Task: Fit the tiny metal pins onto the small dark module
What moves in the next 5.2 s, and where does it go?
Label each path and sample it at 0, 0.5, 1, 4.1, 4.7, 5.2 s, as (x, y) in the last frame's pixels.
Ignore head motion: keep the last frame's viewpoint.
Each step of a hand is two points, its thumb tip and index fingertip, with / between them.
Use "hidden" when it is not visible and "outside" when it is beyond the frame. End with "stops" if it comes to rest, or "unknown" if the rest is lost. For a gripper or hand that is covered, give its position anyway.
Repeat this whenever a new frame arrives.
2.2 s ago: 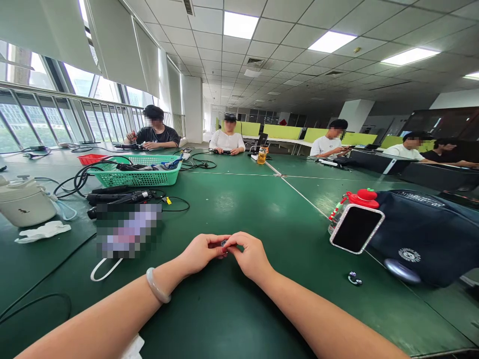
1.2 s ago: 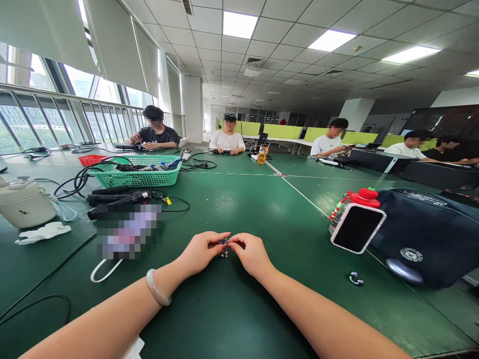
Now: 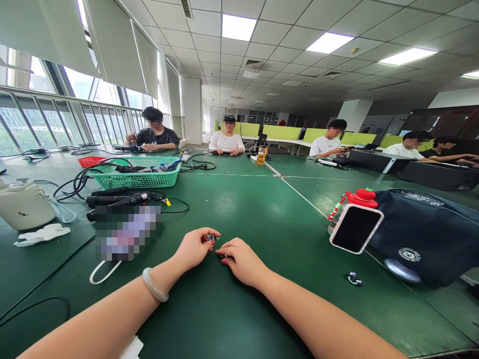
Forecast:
small dark module: (212, 238) (218, 244) stops
left hand: (214, 241)/(219, 237) (222, 249)/(225, 243) (221, 248)/(219, 242) (221, 254)/(217, 246) (217, 250)/(218, 242) (218, 249)/(219, 242)
right hand: (223, 259)/(214, 254) (226, 258)/(221, 264) (227, 258)/(223, 262) (273, 241)/(260, 245) (229, 262)/(225, 262) (226, 256)/(225, 261)

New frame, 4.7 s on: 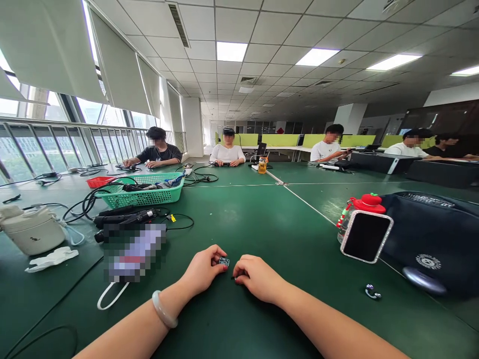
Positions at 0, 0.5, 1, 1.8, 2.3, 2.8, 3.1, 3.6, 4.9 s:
left hand: (225, 266)/(225, 258) (226, 266)/(226, 258) (227, 267)/(224, 261) (229, 272)/(223, 264) (228, 271)/(223, 263) (228, 271)/(223, 262) (233, 275)/(227, 266) (232, 274)/(226, 264) (226, 264)/(222, 258)
right hand: (238, 279)/(234, 279) (235, 273)/(234, 279) (234, 271)/(234, 276) (236, 265)/(234, 271) (242, 263)/(238, 265) (240, 263)/(238, 267) (234, 265)/(231, 269) (233, 267)/(231, 272) (236, 255)/(237, 259)

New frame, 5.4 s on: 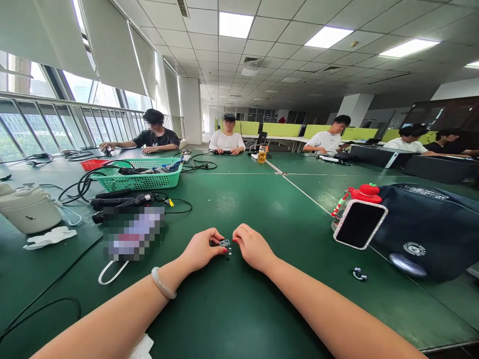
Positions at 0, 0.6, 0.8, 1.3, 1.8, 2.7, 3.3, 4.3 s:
tiny metal pin: (230, 251) (230, 251) (230, 251) (230, 251) (230, 251) (230, 251) (230, 252) (231, 238)
left hand: (227, 250)/(222, 243) (228, 251)/(224, 244) (229, 249)/(224, 243) (226, 239)/(222, 237) (227, 243)/(222, 238) (227, 237)/(223, 237) (227, 237)/(223, 237) (229, 246)/(224, 242)
right hand: (236, 237)/(235, 242) (230, 241)/(228, 246) (233, 240)/(228, 243) (232, 251)/(230, 249) (232, 240)/(228, 242) (237, 238)/(228, 232) (233, 248)/(234, 252) (239, 235)/(235, 240)

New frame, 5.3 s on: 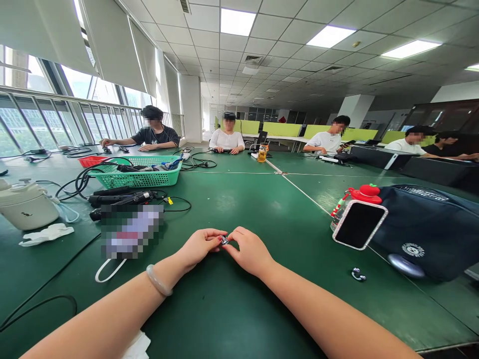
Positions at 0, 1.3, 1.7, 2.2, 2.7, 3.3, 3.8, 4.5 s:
left hand: (226, 239)/(228, 235) (181, 224)/(185, 220) (185, 222)/(185, 224) (230, 243)/(229, 250) (225, 235)/(226, 240) (222, 236)/(228, 233) (224, 241)/(228, 233) (228, 246)/(232, 234)
right hand: (225, 245)/(228, 243) (233, 239)/(235, 245) (234, 239)/(234, 245) (231, 249)/(229, 241) (225, 254)/(224, 247) (226, 257)/(229, 254) (228, 246)/(231, 249) (230, 243)/(231, 237)

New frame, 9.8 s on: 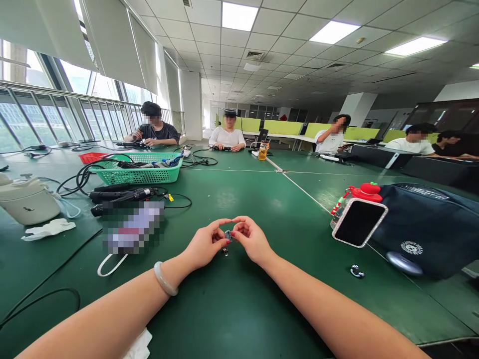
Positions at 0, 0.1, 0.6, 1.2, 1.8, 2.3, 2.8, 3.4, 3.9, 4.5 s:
small dark module: (228, 234) (229, 236) (227, 239) (218, 233) (223, 242) (223, 241) (223, 241) (224, 243) (225, 243) (216, 233)
left hand: (228, 242)/(231, 223) (228, 242)/(231, 224) (227, 245)/(231, 227) (219, 236)/(223, 231) (226, 248)/(227, 242) (225, 247)/(226, 241) (225, 246)/(226, 241) (229, 252)/(226, 245) (230, 250)/(226, 244) (219, 238)/(217, 232)
right hand: (233, 232)/(234, 223) (232, 233)/(233, 224) (231, 237)/(226, 230) (224, 253)/(226, 250) (232, 247)/(233, 251) (234, 249)/(236, 252) (235, 248)/(238, 252) (227, 245)/(227, 249) (229, 245)/(232, 243) (224, 253)/(223, 250)

